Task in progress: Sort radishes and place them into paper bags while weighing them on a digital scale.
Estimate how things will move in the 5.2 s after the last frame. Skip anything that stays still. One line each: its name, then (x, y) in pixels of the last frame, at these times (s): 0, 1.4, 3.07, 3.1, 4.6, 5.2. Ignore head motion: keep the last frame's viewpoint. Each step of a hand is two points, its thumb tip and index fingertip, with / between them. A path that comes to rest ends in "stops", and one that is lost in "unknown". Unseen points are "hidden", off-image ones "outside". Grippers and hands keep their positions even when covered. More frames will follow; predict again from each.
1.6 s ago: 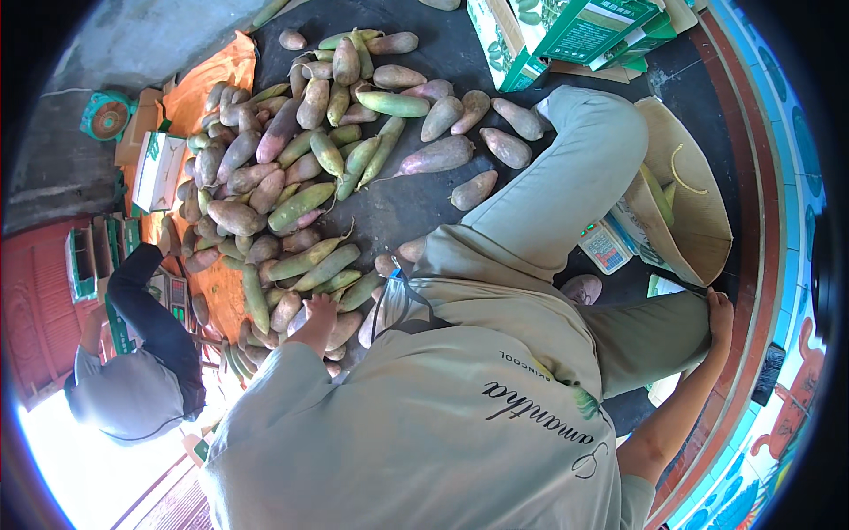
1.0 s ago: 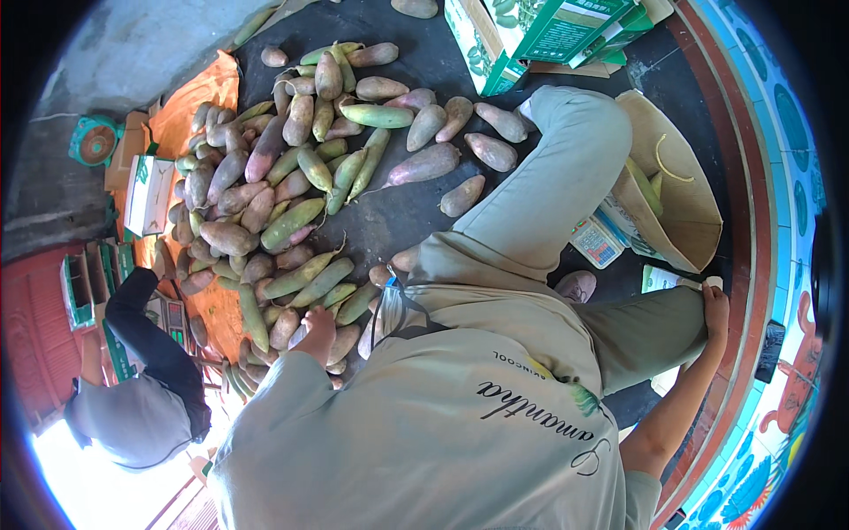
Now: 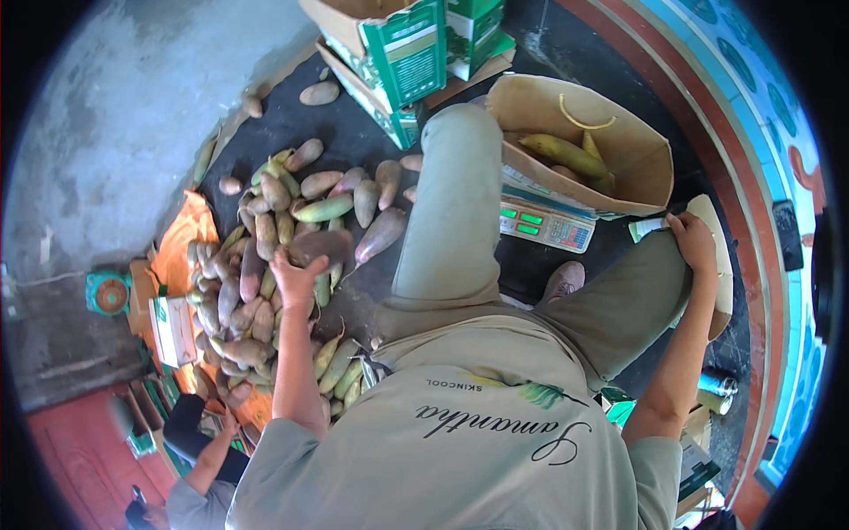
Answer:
plump pink radish: (322, 248) (519, 139) stops
reddish-brown radish: hidden hidden (398, 335) (397, 334) (601, 183) (601, 183)
left hand: (327, 261)/(289, 244) (339, 286)/(331, 275) (392, 353)/(390, 338) (392, 352)/(390, 338) (515, 125)/(513, 98) (357, 334)/(351, 330)
right hand: (673, 216)/(681, 226) (674, 210)/(679, 213) (679, 209)/(687, 213) (678, 208)/(686, 213) (662, 206)/(669, 210) (663, 202)/(670, 207)

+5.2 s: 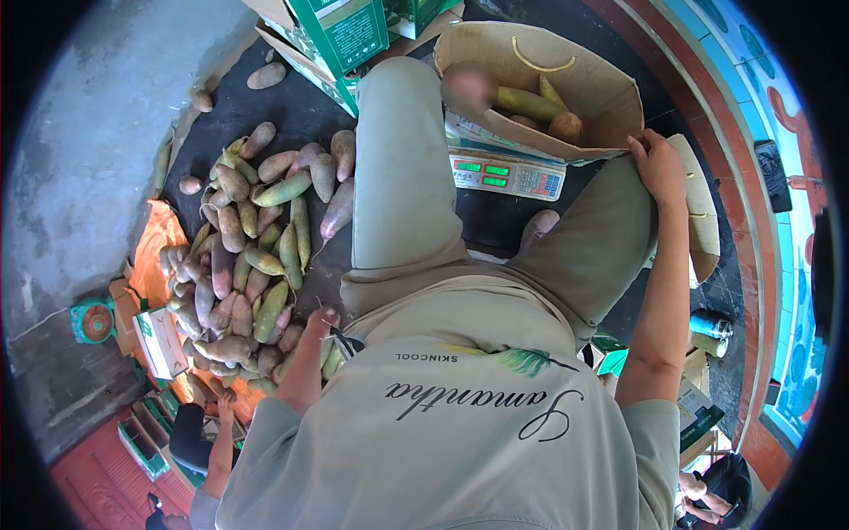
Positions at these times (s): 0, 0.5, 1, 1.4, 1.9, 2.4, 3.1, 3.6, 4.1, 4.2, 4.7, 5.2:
green and white carton of radishes: (606, 358) (606, 358) (606, 358) (606, 358) (606, 358) (606, 358) (606, 358) (606, 358) (606, 358) (606, 358) (577, 380) (572, 379)
long brownish radish: hidden hidden hidden hidden hidden hidden (317, 258) (382, 25) (526, 96) stops
left hand: (340, 313)/(334, 309) (355, 316)/(348, 311) (359, 320)/(352, 315) (366, 320)/(357, 314) (370, 318)/(361, 311) (371, 321)/(360, 314) (315, 261)/(303, 266) (365, 38)/(341, 25) (445, 47)/(448, 38) (447, 47)/(450, 39) (450, 42)/(451, 43) (446, 46)/(446, 46)
right hand: (636, 138)/(645, 143) (635, 135)/(644, 137) (642, 139)/(650, 141) (644, 140)/(651, 143) (644, 142)/(651, 143) (643, 142)/(651, 145) (640, 144)/(648, 147) (626, 138)/(634, 140) (643, 246)/(651, 242) (643, 269)/(651, 265) (629, 381)/(638, 384) (617, 397)/(627, 396)

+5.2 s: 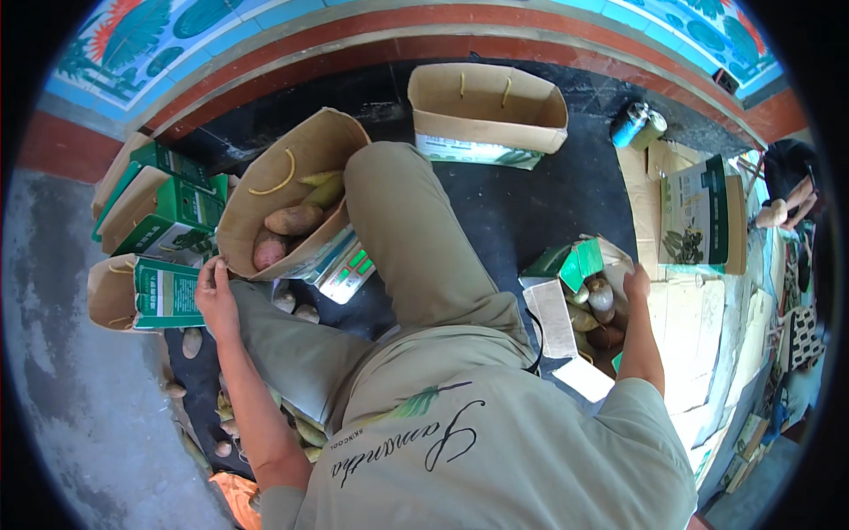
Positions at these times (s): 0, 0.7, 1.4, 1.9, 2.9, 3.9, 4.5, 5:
green and white carton of radishes: (584, 307) (588, 314) (581, 309) (631, 342) (623, 406) (611, 408) (612, 406) (618, 396)
left hand: (221, 263)/(224, 259) (221, 262)/(225, 259) (226, 253)/(227, 250) (217, 253)/(219, 249) (223, 261)/(222, 257) (225, 245)/(223, 246) (228, 247)/(225, 245) (235, 247)/(233, 244)
right hand: (629, 274)/(637, 262) (580, 232)/(573, 223) (599, 239)/(598, 238) (689, 329)/(688, 331) (668, 388)/(680, 399) (617, 459)/(604, 474) (609, 455)/(595, 460) (629, 423)/(626, 434)

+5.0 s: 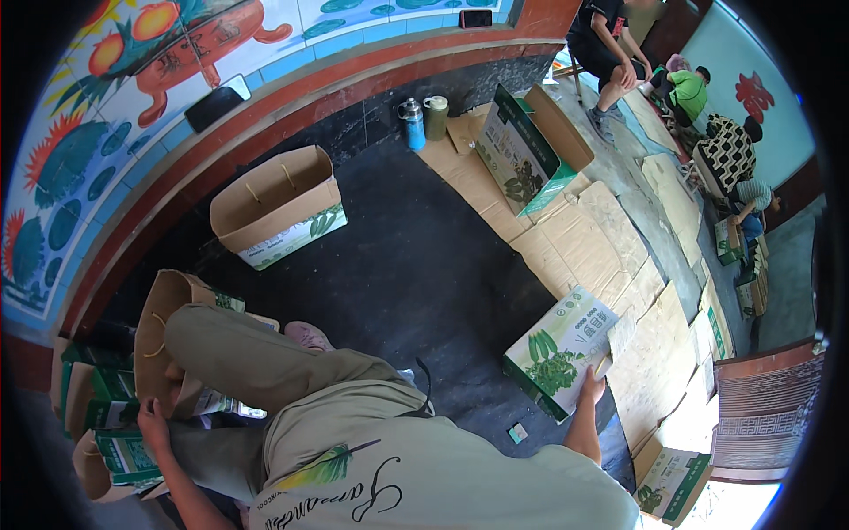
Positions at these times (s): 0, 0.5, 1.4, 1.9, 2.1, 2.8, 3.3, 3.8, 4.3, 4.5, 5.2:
open paper gift bag with yellow handles: (170, 331) (170, 331) (170, 331) (180, 343) (173, 344) (191, 349) (241, 292) (428, 257) (441, 267) stops
open paper gift bag with yellow handles: (277, 207) (277, 207) (277, 207) (277, 207) (277, 207) (277, 207) (277, 207) (277, 207) (277, 207) (280, 206) (244, 234)
green and white carton of radishes: (564, 352) (555, 311) (553, 309) (553, 309) (553, 309) (553, 309) (553, 309) (553, 309) (553, 309) (553, 309) hidden
left hand: (156, 401)/(155, 400) (161, 409)/(159, 407) (167, 404)/(164, 400) (207, 392)/(200, 391) (200, 398)/(194, 395) (189, 400)/(189, 399) (203, 346)/(198, 342) (361, 293)/(357, 296) (153, 347)/(149, 342) (132, 411)/(134, 410) (190, 491)/(193, 489)
right hand: (592, 366)/(601, 375) (523, 297)/(544, 292) (520, 273)/(535, 257) (275, 246)/(273, 237) (192, 283)/(187, 275) (176, 299)/(176, 299) (273, 238)/(277, 232) (463, 197)/(472, 195) (362, 187)/(364, 184) (307, 206)/(302, 197) (270, 234)/(265, 227)

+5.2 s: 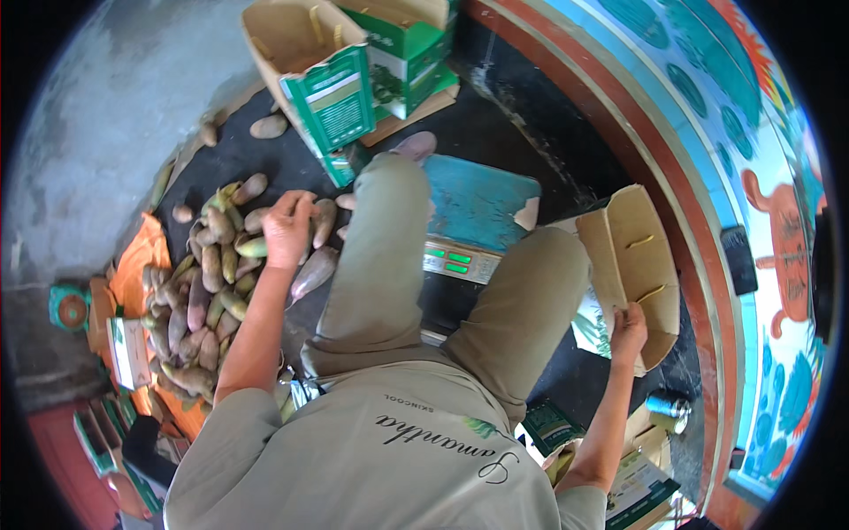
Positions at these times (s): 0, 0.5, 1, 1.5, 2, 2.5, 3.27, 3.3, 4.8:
open paper gift bag with yellow handles: (624, 278) (517, 181) (482, 184) (487, 188) stops
tapered pinkish-brown radish: hidden (336, 290) (336, 290) (336, 290) (336, 290) (336, 290) (354, 284) (355, 283) (312, 152)
left hand: (308, 200)/(312, 201) (300, 265)/(304, 269) (308, 312)/(309, 313) (307, 392)/(305, 385) (325, 402)/(319, 392) (347, 367)/(341, 354) (366, 308)/(357, 291) (367, 308)/(358, 291) (313, 178)/(297, 160)
right hand: (620, 311)/(628, 307) (571, 214)/(574, 205) (539, 232)/(537, 217) (622, 225)/(620, 235) (625, 233)/(624, 255) (657, 257)/(659, 271) (663, 299)/(670, 320) (664, 304)/(670, 325) (528, 243)/(537, 234)

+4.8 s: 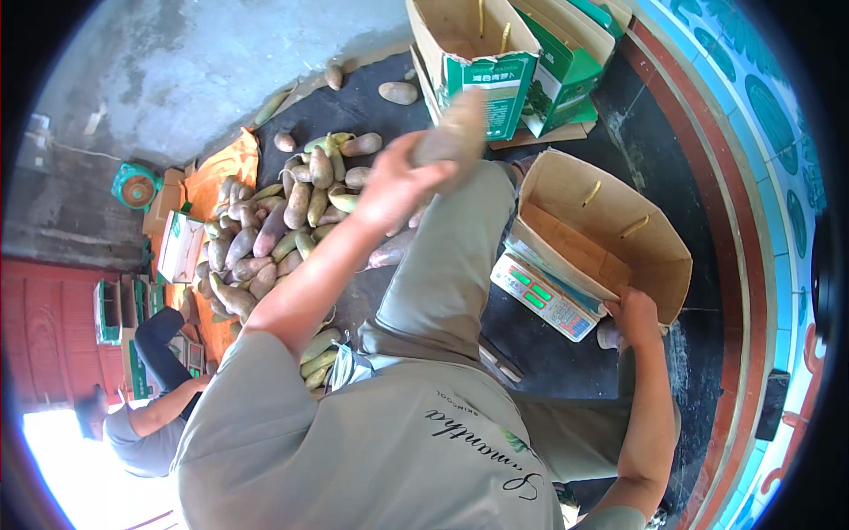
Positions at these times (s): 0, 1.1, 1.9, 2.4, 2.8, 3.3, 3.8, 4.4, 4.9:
open paper gift bag with yellow handles: (600, 242) (612, 238) (605, 237) (603, 235) (605, 232) (618, 238) (602, 240) (600, 231) (601, 231)
tapered pinkish-brown radish: (454, 139) (581, 225) (576, 234) stops
plump pinkish-purple radish: (449, 230) (449, 230) (449, 230) (463, 239) (453, 237) (458, 226) (392, 147) (583, 238) (589, 263)
left hand: (451, 168)/(435, 140) (583, 234)/(586, 217) (430, 225)/(431, 220) (457, 252)/(467, 232) (461, 271)/(477, 259) (452, 252)/(458, 228) (391, 157)/(358, 133) (583, 256)/(587, 214) (564, 227)/(572, 216)
right hand: (611, 305)/(622, 300) (616, 301)/(624, 296) (618, 306)/(622, 299) (618, 310)/(622, 303) (617, 309)/(623, 301) (615, 309)/(622, 302) (603, 301)/(610, 300) (601, 289)/(600, 290) (598, 287)/(597, 288)

